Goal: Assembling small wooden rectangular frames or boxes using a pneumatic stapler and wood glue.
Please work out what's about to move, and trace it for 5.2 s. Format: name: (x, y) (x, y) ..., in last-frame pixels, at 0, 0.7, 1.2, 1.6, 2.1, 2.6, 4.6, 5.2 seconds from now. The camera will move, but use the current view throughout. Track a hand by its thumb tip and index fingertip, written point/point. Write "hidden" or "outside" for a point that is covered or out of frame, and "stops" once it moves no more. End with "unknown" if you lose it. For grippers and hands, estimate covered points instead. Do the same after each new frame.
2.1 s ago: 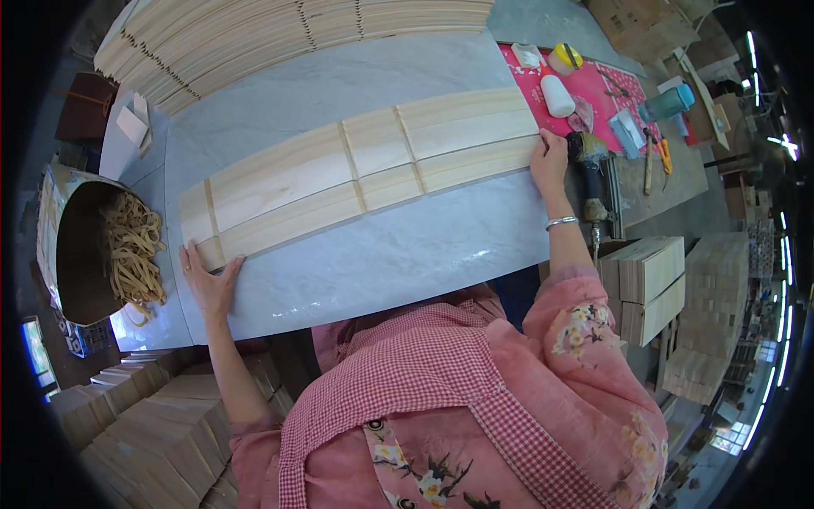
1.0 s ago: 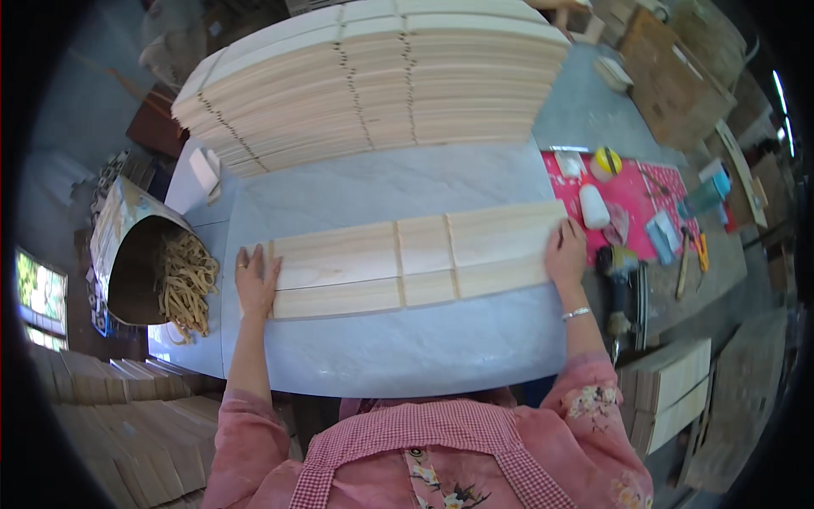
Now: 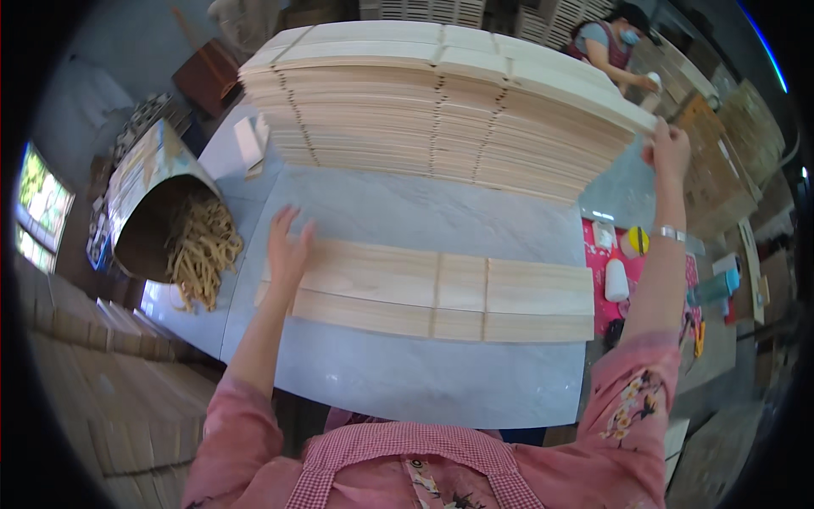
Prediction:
grooved wooden slat: (436, 61) (398, 342) (421, 356) (423, 346) stops
grooved wooden slat: (438, 55) (391, 327) (413, 336) (416, 331) (412, 376) (408, 358) (410, 368) (410, 368)
left hand: (305, 225)/(298, 210) (316, 317)/(324, 314) (328, 364)/(328, 345) (309, 338)/(322, 311) (308, 375)/(314, 353) (288, 351)/(269, 318) (266, 276)/(252, 262) (273, 278)/(261, 260)
right hand: (657, 122)/(654, 130) (593, 347)/(596, 343) (569, 370)/(581, 352) (556, 359)/(555, 333) (561, 399)/(564, 378) (578, 366)/(591, 351) (591, 316)/(600, 306) (587, 315)/(593, 306)

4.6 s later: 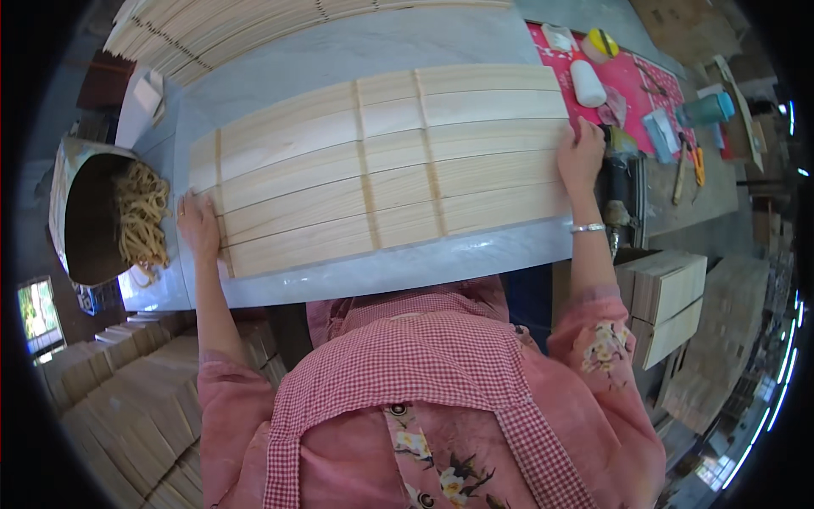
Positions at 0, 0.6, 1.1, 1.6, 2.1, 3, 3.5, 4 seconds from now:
grooved wooden slat: (356, 93) (356, 93) (356, 93) (351, 71) stops
whitish grooved wooden slat: (359, 122) (359, 122) (360, 123) (353, 98) stops
grooved wooden slat: (362, 157) (364, 158) (365, 158) (354, 130) stops
grooved wooden slat: (368, 193) (368, 193) (365, 181) (362, 170) (360, 158) stops
grooved wooden slat: (374, 230) (374, 230) (371, 221) (368, 209) (364, 195) stops
white glue bottle with red nozzle: (586, 81) (586, 81) (586, 81) (586, 81) (586, 81) (586, 81) (586, 81) (652, 78)
right hand: (571, 132)/(579, 120) (565, 131)/(571, 121) (421, 98)/(430, 68) (397, 74)/(408, 55) (547, 76)/(551, 71) (597, 149)/(616, 133) (593, 105)/(613, 95) (644, 78)/(657, 89)

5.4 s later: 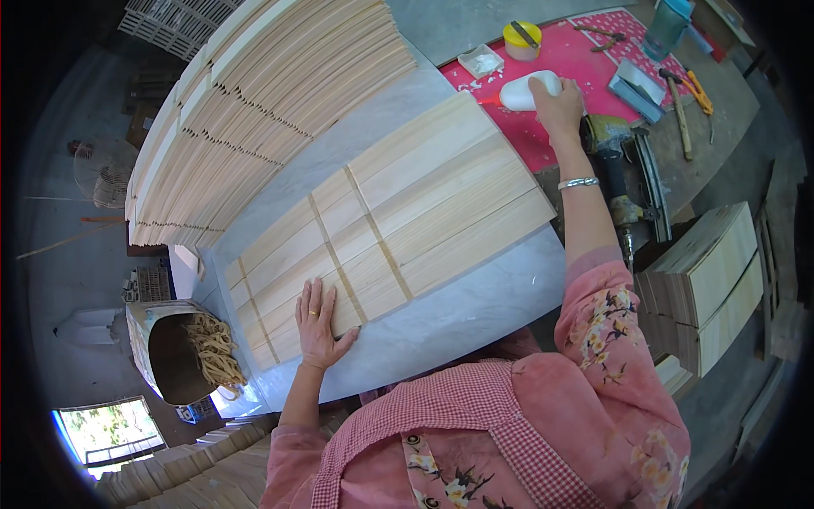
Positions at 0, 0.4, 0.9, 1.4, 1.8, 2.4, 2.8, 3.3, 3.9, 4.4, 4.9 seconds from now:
white glue bottle with red nozzle: (527, 93) (544, 109) (572, 145) (607, 201) (601, 196) (569, 149) (553, 130) (543, 120) (520, 93) (526, 94) (579, 124)
right hand: (534, 80)/(548, 86) (551, 96)/(566, 98) (580, 134)/(593, 132) (616, 189)/(628, 185) (610, 184)/(622, 183) (575, 138)/(593, 139) (560, 119)/(579, 121) (548, 109)/(569, 112) (525, 80)/(546, 86) (530, 81)/(551, 87) (588, 110)/(593, 121)

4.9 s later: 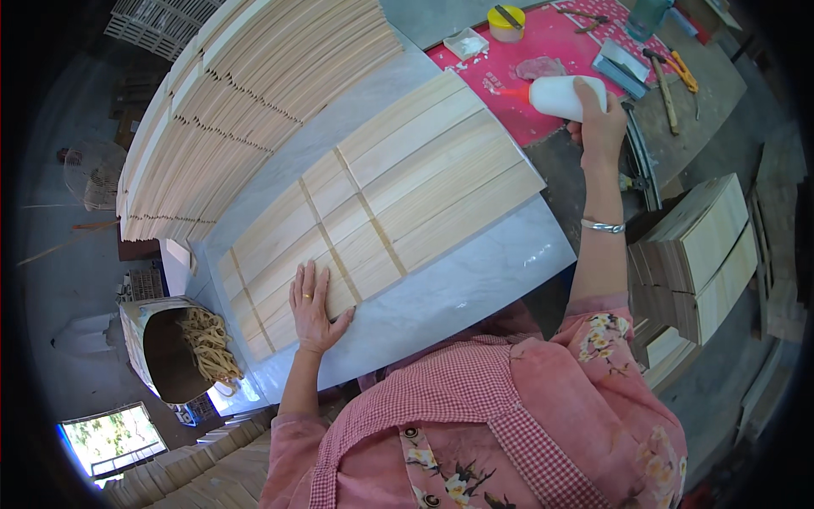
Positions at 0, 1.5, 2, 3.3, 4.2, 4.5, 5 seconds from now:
white glue bottle with red nozzle: (562, 97) (444, 223) (406, 206) (405, 276) (251, 232) (256, 239) (274, 287)
right hand: (570, 84)/(576, 95) (447, 210)/(467, 199) (405, 190)/(424, 180) (410, 265)/(426, 249) (243, 231)/(261, 210) (251, 237)/(267, 218) (269, 284)/(279, 264)

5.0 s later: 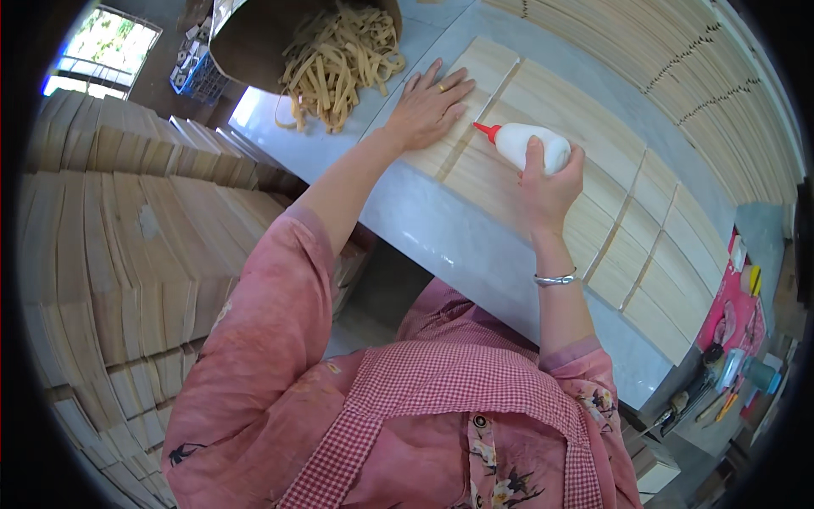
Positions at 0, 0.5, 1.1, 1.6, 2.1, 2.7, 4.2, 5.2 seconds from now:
grooved wooden slat: (641, 159) (641, 159) (641, 159) (641, 159) (653, 124) (652, 114) stops
whitish grooved wooden slat: (633, 183) (633, 183) (633, 183) (633, 183) (646, 142) (645, 132) stops
grooved wooden slat: (622, 210) (622, 210) (622, 210) (622, 210) (635, 164) (635, 155) stops
grooved wooden slat: (605, 241) (605, 241) (605, 241) (605, 241) (621, 187) stops
grooved wooden slat: (589, 271) (589, 271) (589, 271) (589, 271) (606, 215) (602, 233) (579, 270) (577, 275)
white glue bottle with red nozzle: (527, 146) (494, 202) (719, 306) (730, 297) stops
left hand: (460, 105)/(468, 81) (462, 102)/(470, 79) (439, 116)/(446, 85) (494, 232)/(520, 191) (520, 177)/(532, 146) (477, 159)/(507, 120) (520, 199)/(523, 184) (511, 241)/(529, 192)
right hand: (533, 141)/(555, 143) (501, 196)/(525, 186) (713, 313)/(720, 321) (703, 296)/(723, 290) (653, 292)/(670, 272) (662, 298)/(672, 281) (579, 292)/(591, 291) (579, 296)/(591, 299)

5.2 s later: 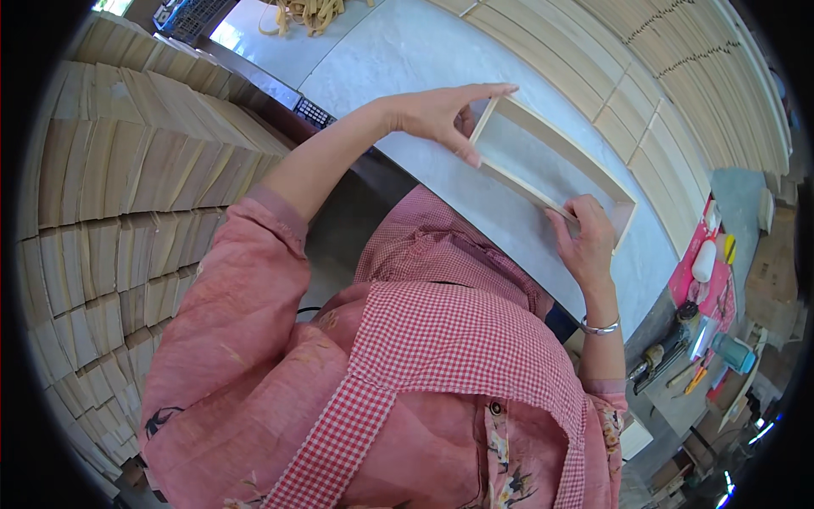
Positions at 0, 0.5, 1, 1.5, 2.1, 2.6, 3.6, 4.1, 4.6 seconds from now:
grooved wooden slat: (555, 171) (554, 174) (566, 176) (519, 160) (536, 168) (546, 159) (556, 176) (543, 170) (545, 174)
tan rubber band: hidden hidden hidden hidden outside (504, 86) (510, 147) (534, 201) (530, 205)
left hand: (484, 142)/(504, 100) (462, 161)/(512, 106) (466, 173)/(509, 130) (468, 175)/(510, 128) (468, 167)/(514, 118) (469, 163)/(487, 83) (468, 165)/(495, 101) (453, 159)/(480, 93) (447, 147)/(487, 93)
right hand: (554, 210)/(567, 213) (497, 181)/(486, 152) (467, 118)/(454, 96) outside outside (502, 86)/(495, 74) (478, 206)/(480, 197) (625, 247)/(643, 214) (614, 229)/(621, 215)

